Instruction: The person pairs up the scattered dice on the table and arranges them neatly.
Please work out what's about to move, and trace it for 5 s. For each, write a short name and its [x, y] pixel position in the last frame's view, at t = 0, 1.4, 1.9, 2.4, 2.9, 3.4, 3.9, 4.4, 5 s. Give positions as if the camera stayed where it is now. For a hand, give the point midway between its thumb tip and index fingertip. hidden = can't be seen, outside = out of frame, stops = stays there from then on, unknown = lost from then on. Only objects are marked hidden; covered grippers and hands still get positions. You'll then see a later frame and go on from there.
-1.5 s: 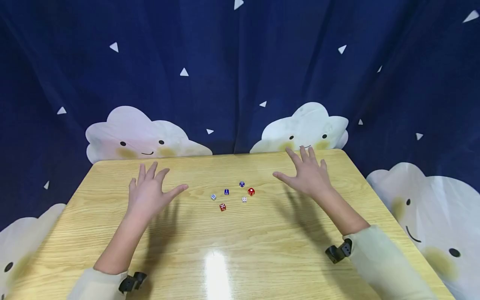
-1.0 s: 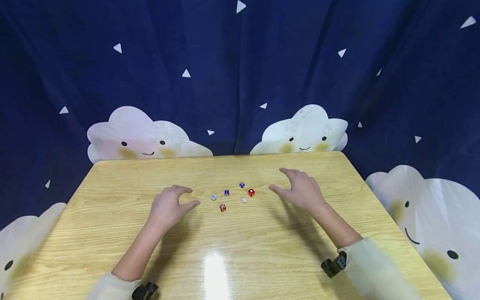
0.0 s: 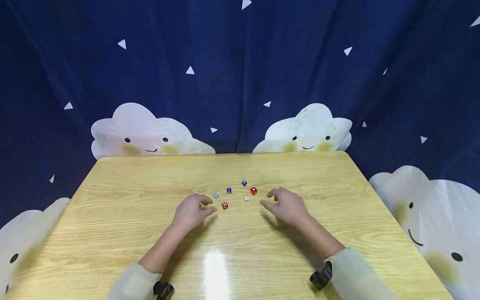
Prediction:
red die: [225, 205] [226, 206] [227, 210] [233, 218] stops
left hand: [217, 206] [228, 208] [229, 212] [235, 220] stops
right hand: [266, 199] [254, 209] [251, 209] [247, 212] [242, 218] [240, 220] [239, 221] [242, 218] [258, 203]

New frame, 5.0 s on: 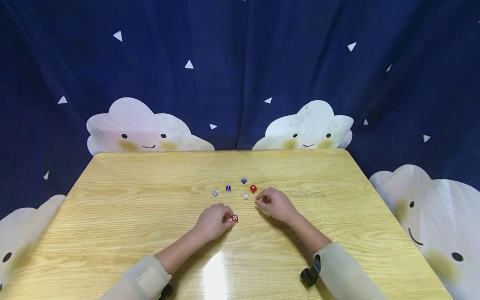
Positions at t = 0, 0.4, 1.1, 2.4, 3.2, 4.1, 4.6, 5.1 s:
red die: [253, 189] [253, 189] [253, 189] [258, 194] [255, 201] [252, 207] [251, 211] [248, 216]
right hand: [258, 202] [259, 193] [256, 191] [262, 196] [259, 202] [256, 207] [254, 211] [251, 216]

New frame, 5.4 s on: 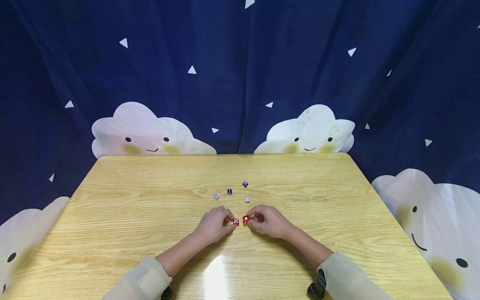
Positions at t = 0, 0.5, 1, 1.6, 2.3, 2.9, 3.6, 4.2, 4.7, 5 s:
left hand: [236, 224] [236, 224] [236, 225] [236, 225] [235, 224] [218, 205] [215, 198] [218, 198] stops

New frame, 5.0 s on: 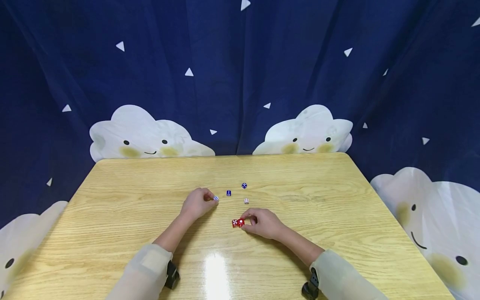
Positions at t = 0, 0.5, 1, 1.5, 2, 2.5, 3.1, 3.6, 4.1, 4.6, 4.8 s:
white die: [216, 198] [218, 201] [222, 204] [227, 207] stops
left hand: [218, 201] [221, 204] [224, 207] [229, 211] stops
right hand: [244, 224] [243, 224] [244, 224] [244, 225] [244, 224] [244, 224] [244, 224] [244, 223] [252, 215] [253, 203] [251, 202]

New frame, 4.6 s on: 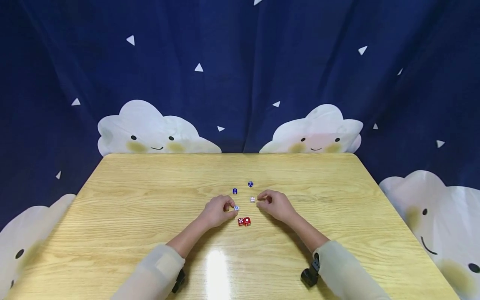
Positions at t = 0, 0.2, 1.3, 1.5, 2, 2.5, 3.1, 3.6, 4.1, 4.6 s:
white die: [253, 200] [253, 200] [251, 202] [250, 203] [246, 205] [241, 207] stops
left hand: [238, 211] [238, 210] [238, 211] [238, 210] [238, 211] [238, 211] [238, 211] [238, 210] [235, 208] [232, 197]
right hand: [260, 202] [258, 201] [253, 203] [252, 204] [248, 207] [244, 208] stops

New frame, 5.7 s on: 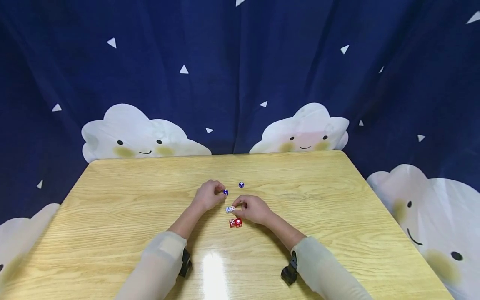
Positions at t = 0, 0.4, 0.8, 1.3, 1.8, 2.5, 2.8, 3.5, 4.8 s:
left hand: [228, 192] [228, 193] [225, 193] [223, 194] [223, 199] stops
right hand: [235, 210] [235, 210] [235, 210] [235, 210] [235, 210] [235, 210] [235, 210] [235, 210] [249, 193]

